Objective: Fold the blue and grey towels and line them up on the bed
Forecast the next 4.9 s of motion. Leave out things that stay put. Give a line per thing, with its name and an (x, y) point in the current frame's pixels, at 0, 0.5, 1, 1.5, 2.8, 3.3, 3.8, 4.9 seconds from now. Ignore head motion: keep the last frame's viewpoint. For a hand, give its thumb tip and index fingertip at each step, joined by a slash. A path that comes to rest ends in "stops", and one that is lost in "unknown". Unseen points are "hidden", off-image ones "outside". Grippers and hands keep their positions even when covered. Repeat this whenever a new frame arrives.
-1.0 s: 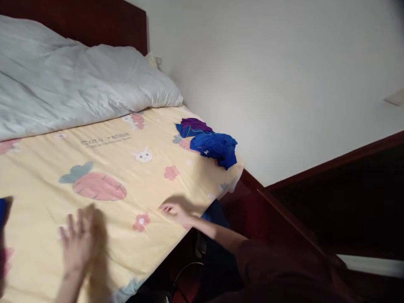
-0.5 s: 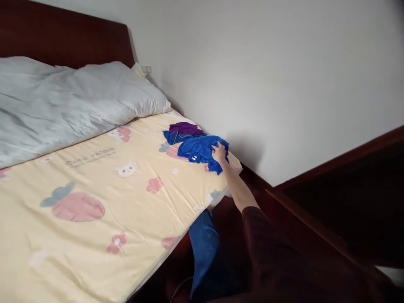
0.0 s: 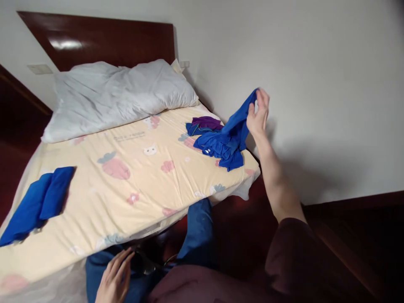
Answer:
blue towel: (236, 128) (156, 163) outside outside outside outside (94, 255) (131, 221)
left hand: (126, 275)/(136, 256) (112, 273)/(98, 249) outside outside/(63, 291) unknown

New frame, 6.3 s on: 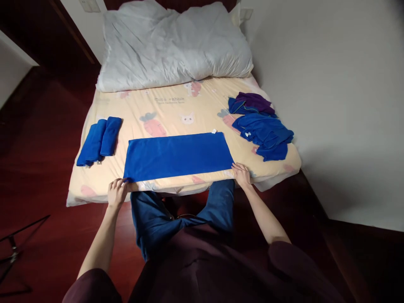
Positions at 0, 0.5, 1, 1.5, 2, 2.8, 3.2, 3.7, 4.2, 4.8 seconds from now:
left hand: (127, 186)/(131, 183) (163, 161)/(163, 150) (172, 162)/(169, 153) (142, 170)/(132, 161) (157, 157)/(151, 148) (167, 146)/(163, 139) (148, 144)/(141, 137) (143, 143)/(136, 137) (136, 171)/(132, 163) (135, 174)/(130, 163)
right hand: (234, 170)/(229, 168) (185, 158)/(182, 148) (176, 160)/(176, 152) (222, 155)/(226, 148) (199, 148)/(201, 139) (185, 144)/(186, 136) (210, 139)/(212, 131) (219, 136)/(221, 130) (228, 164)/(230, 154) (228, 164)/(229, 153)

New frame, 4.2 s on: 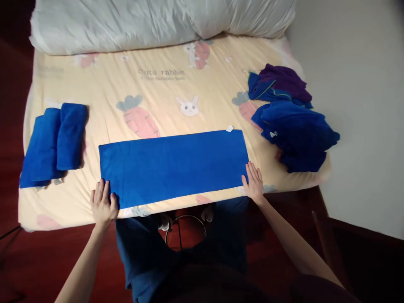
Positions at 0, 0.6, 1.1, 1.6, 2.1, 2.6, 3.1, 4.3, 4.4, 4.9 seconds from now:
blue towel: (177, 167) (177, 167) (177, 167) (177, 167) (177, 167) (177, 167) (176, 170) (138, 209) (134, 220) (173, 284)
left hand: (115, 196)/(107, 182) (114, 196)/(106, 180) (111, 202)/(99, 189) (192, 226)/(192, 218) (183, 199)/(183, 192) (183, 198)/(185, 194) (183, 198)/(184, 195) unknown
right hand: (244, 178)/(247, 164) (243, 177)/(247, 163) (245, 179)/(248, 166) (238, 229)/(233, 217) (229, 217)/(222, 209) (179, 142)/(176, 139) (171, 136)/(174, 136) unknown

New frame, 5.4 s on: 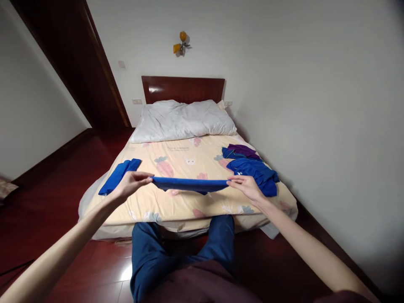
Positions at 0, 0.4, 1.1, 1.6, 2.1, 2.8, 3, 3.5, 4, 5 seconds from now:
blue towel: (189, 185) (189, 215) (184, 156) (184, 181) (184, 186) (184, 195) (184, 196) (184, 196) (184, 196) (183, 190)
left hand: (154, 179)/(154, 176) (156, 185)/(156, 185) (161, 160)/(161, 158) (166, 199)/(164, 197) (163, 207)/(161, 203) (167, 192)/(164, 193) (168, 180)/(166, 181) (166, 174)/(167, 175) (168, 175)/(168, 174) (180, 177)/(180, 172)
right hand: (226, 183)/(227, 178) (225, 184)/(225, 181) (208, 162)/(210, 160) (203, 194)/(206, 195) (207, 203)/(211, 203) (201, 192)/(204, 192) (198, 181)/(199, 181) (196, 174)/(197, 176) (197, 174)/(197, 174) (182, 177)/(181, 172)

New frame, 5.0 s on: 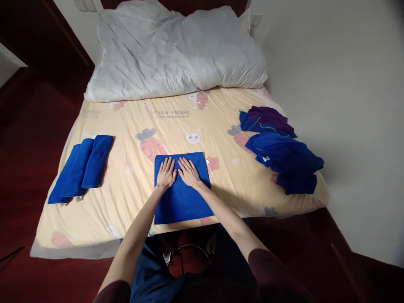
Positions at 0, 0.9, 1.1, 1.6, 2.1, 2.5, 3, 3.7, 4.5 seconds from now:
left hand: (176, 169)/(175, 159) (169, 184)/(166, 172) (180, 199)/(180, 185) (151, 228)/(149, 213) (153, 228)/(152, 222) (151, 225)/(152, 229) (158, 235)/(159, 226) (155, 231)/(164, 221) (156, 221)/(157, 218)
right hand: (180, 169)/(178, 159) (195, 177)/(197, 166) (184, 195)/(182, 183) (220, 208)/(219, 196) (215, 216)/(213, 217) (214, 215)/(215, 217) (218, 228)/(213, 221) (216, 219)/(207, 211) (214, 216)/(221, 219)

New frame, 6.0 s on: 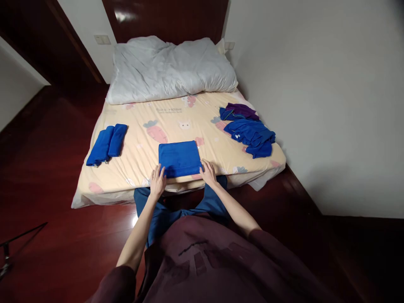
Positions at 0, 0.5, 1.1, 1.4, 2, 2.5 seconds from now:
left hand: (165, 175)/(164, 166) (162, 177)/(166, 169) (160, 183)/(166, 177) (158, 187)/(163, 177) (160, 177)/(159, 178) (160, 176)/(159, 176)
right hand: (201, 167)/(199, 160) (200, 173)/(196, 165) (202, 177)/(196, 172) (205, 179)/(199, 172) (202, 171)/(204, 174) (202, 168)/(202, 170)

